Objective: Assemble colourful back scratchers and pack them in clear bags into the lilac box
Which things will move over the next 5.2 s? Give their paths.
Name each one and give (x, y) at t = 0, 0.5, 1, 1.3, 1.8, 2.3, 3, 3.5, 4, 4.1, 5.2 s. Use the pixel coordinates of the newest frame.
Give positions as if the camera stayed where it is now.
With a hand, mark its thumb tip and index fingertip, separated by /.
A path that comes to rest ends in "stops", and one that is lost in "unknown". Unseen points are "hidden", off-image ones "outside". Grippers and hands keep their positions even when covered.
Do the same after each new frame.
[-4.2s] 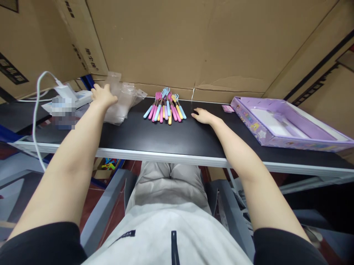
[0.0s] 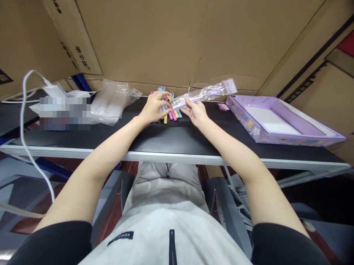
clear plastic bag: (202, 95) (201, 96) (199, 97) (198, 97) (198, 98) (199, 98) (204, 96) (222, 94) (210, 96) (208, 97) (196, 108)
lilac back scratcher: (200, 96) (199, 98) (197, 99) (197, 99) (195, 99) (188, 99) (187, 98) (153, 93) (151, 98) (151, 98) (150, 101)
lilac handle grip: (179, 105) (178, 104) (177, 105) (177, 106) (176, 104) (169, 101) (168, 102) (150, 99) hidden hidden hidden
small lilac label card: (230, 87) (230, 91) (226, 91) (226, 90) (225, 92) (229, 98) (235, 95) (252, 97) (241, 90) (237, 86) (214, 87)
left hand: (171, 110)/(170, 110) (173, 108)/(171, 104) (176, 109)/(172, 109) (176, 109)/(171, 108) (173, 107)/(169, 108) (160, 103)/(161, 104) (168, 106)/(160, 107) (154, 97)/(153, 94) (150, 104)/(150, 105) (150, 104)/(150, 105) (87, 112)/(77, 108)
right hand: (183, 96)/(187, 97) (185, 92)/(188, 97) (183, 95)/(187, 98) (183, 93)/(187, 98) (184, 94)/(187, 98) (200, 84)/(196, 91) (219, 83)/(205, 87) (235, 83)/(220, 85) (217, 85)/(212, 88) (210, 87)/(210, 89) (198, 99)/(201, 98)

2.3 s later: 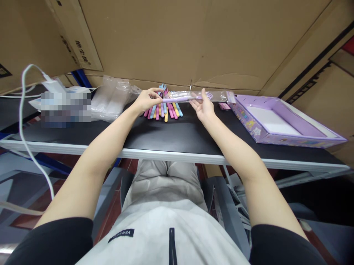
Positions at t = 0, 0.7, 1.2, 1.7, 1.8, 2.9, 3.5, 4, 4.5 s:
clear plastic bag: (200, 96) (205, 95) (223, 94) (212, 95) (209, 96) (197, 107) (198, 107) (197, 108) (195, 110)
lilac back scratcher: (190, 97) (188, 97) (154, 91) (152, 96) (152, 96) (151, 99) stops
lilac handle grip: (170, 99) (169, 101) (150, 97) hidden hidden hidden hidden hidden hidden
small lilac label card: (231, 97) (237, 95) (254, 97) (243, 89) (239, 86) (215, 86) (216, 86) (215, 86) (212, 85)
left hand: (161, 101)/(161, 102) (169, 105)/(161, 105) (155, 95)/(154, 92) (151, 102)/(151, 103) (151, 102)/(151, 104) (87, 109)/(77, 105) (97, 101)/(78, 99) (97, 105)/(84, 97) (89, 100)/(83, 97)
right hand: (201, 83)/(197, 90) (220, 83)/(206, 86) (237, 82)/(222, 84) (218, 84)/(214, 87) (212, 86)/(211, 88) (199, 98)/(202, 97) (198, 98)/(202, 97) (197, 97)/(201, 97) (195, 98)/(198, 97)

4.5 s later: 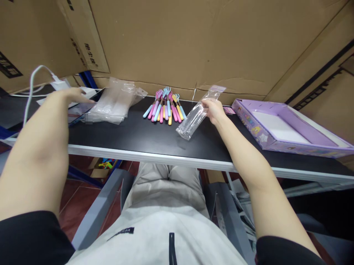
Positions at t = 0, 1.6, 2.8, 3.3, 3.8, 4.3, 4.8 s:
clear plastic bag: (199, 113) (175, 140) (166, 132) (164, 129) (164, 128) (181, 108) (185, 93)
small lilac label card: (218, 89) (182, 105) hidden (226, 109) (229, 110) stops
left hand: (95, 101)/(89, 97) (178, 110)/(178, 108) (173, 106)/(168, 100) (173, 105)/(172, 100) (176, 108)/(178, 95) (185, 120)/(187, 96) (176, 110)/(181, 96)
right hand: (200, 101)/(203, 101) (185, 105)/(183, 104) unknown

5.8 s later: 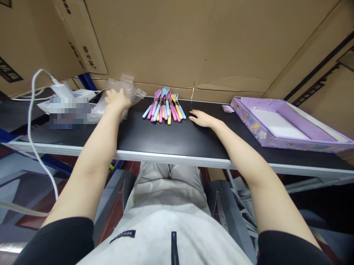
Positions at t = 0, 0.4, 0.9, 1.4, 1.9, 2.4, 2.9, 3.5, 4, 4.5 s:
lilac back scratcher: (155, 102) (155, 102) (155, 102) (155, 100) (156, 99) (160, 91) (192, 98) (198, 97) (203, 91) (253, 87)
lilac handle grip: hidden hidden hidden hidden hidden (156, 100) (176, 105) (182, 104) (186, 99) (149, 90)
left hand: (136, 93)/(123, 90) (130, 104)/(119, 98) (146, 102)/(147, 95) (155, 107)/(154, 108) (158, 106)/(153, 108) (156, 103)/(156, 107) (171, 109)/(172, 107) (176, 109)/(172, 109) (182, 105)/(177, 107) (151, 92)/(149, 96)
right hand: (189, 117)/(189, 111) (189, 117)/(189, 111) (188, 117)/(188, 111) (188, 117)/(188, 111) (188, 117)/(188, 112) (189, 117)/(189, 110) (186, 95)/(184, 100) (185, 90)/(191, 102) (190, 81)/(196, 94) (257, 82)/(250, 86)

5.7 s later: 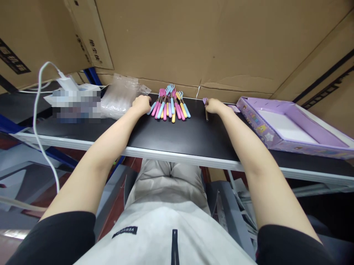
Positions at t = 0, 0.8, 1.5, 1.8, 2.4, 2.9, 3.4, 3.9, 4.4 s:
lilac handle grip: hidden (145, 98) (140, 97) (141, 97) (138, 101) stops
light blue back scratcher: hidden hidden hidden hidden hidden hidden (161, 104) (171, 84) (205, 90)
light blue handle grip: hidden hidden hidden hidden hidden hidden (159, 114) (164, 97) (182, 102)
left hand: (149, 107)/(151, 102) (144, 111)/(144, 103) (143, 109)/(139, 104) (143, 108)/(139, 102) (155, 105)/(148, 104) (159, 102)/(151, 104) (163, 108)/(160, 110) (163, 102)/(163, 103) (178, 107)/(176, 102)
right hand: (206, 107)/(203, 106) (199, 107)/(198, 105) (199, 108)/(199, 106) (198, 106)/(198, 106) (198, 106)/(197, 106) (198, 107)/(196, 107) (197, 108)/(196, 107) (196, 106)/(195, 102) (184, 86)/(189, 99)

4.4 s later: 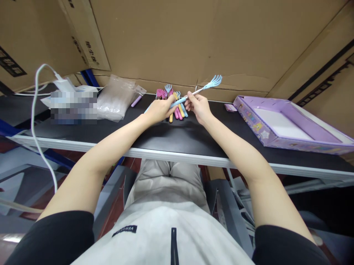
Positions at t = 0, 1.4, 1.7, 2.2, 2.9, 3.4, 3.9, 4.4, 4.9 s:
light blue back scratcher: (201, 89) (203, 85) (206, 82) (210, 75) (211, 105) (207, 104) (208, 105) (204, 104) (205, 105)
light blue handle grip: (179, 102) (187, 95) (191, 91) (187, 90) (157, 93) (141, 95) (143, 96) hidden hidden
left hand: (175, 107)/(174, 102) (181, 101)/(176, 101) (185, 97)/(180, 96) (181, 98)/(175, 97) (149, 104)/(145, 100) (142, 102)/(137, 99) (142, 102)/(139, 100) (147, 105)/(139, 100) (143, 102)/(137, 100)
right hand: (181, 86)/(186, 99) (189, 78)/(193, 90) (194, 73)/(197, 86) (203, 69)/(207, 80) (210, 104)/(207, 109) (205, 104)/(205, 104) (208, 106)/(209, 105) (205, 104)/(205, 104) (203, 104)/(205, 105)

